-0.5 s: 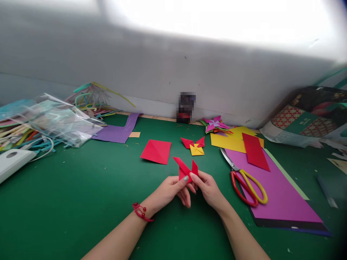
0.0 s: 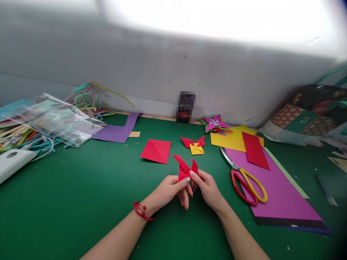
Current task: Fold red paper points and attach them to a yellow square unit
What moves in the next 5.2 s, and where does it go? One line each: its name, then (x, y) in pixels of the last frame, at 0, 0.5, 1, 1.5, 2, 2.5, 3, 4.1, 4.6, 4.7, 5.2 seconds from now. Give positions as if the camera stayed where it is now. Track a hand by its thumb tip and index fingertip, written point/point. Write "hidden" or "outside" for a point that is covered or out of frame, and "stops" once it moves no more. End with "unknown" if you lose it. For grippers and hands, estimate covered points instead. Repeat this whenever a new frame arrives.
folded red paper point: (185, 170) (190, 167) (187, 171) (185, 173) (184, 174) (183, 173) (183, 174) (181, 183) (181, 176) (184, 171) (193, 178)
left hand: (189, 177)/(192, 194) (188, 175)/(193, 189) (192, 182)/(197, 189) (191, 181)/(193, 199) (190, 183)/(193, 203) (190, 181)/(190, 201) (189, 180)/(188, 198) (191, 188)/(192, 192) (191, 182)/(191, 188) (189, 177)/(191, 180) (184, 177)/(192, 166)
right hand: (193, 172)/(193, 183) (197, 169)/(198, 181) (195, 171)/(197, 183) (193, 174)/(196, 187) (192, 175)/(196, 187) (191, 175)/(195, 188) (190, 176)/(194, 188) (189, 181)/(196, 195) (190, 176)/(197, 192) (192, 173)/(195, 189) (194, 172)/(193, 165)

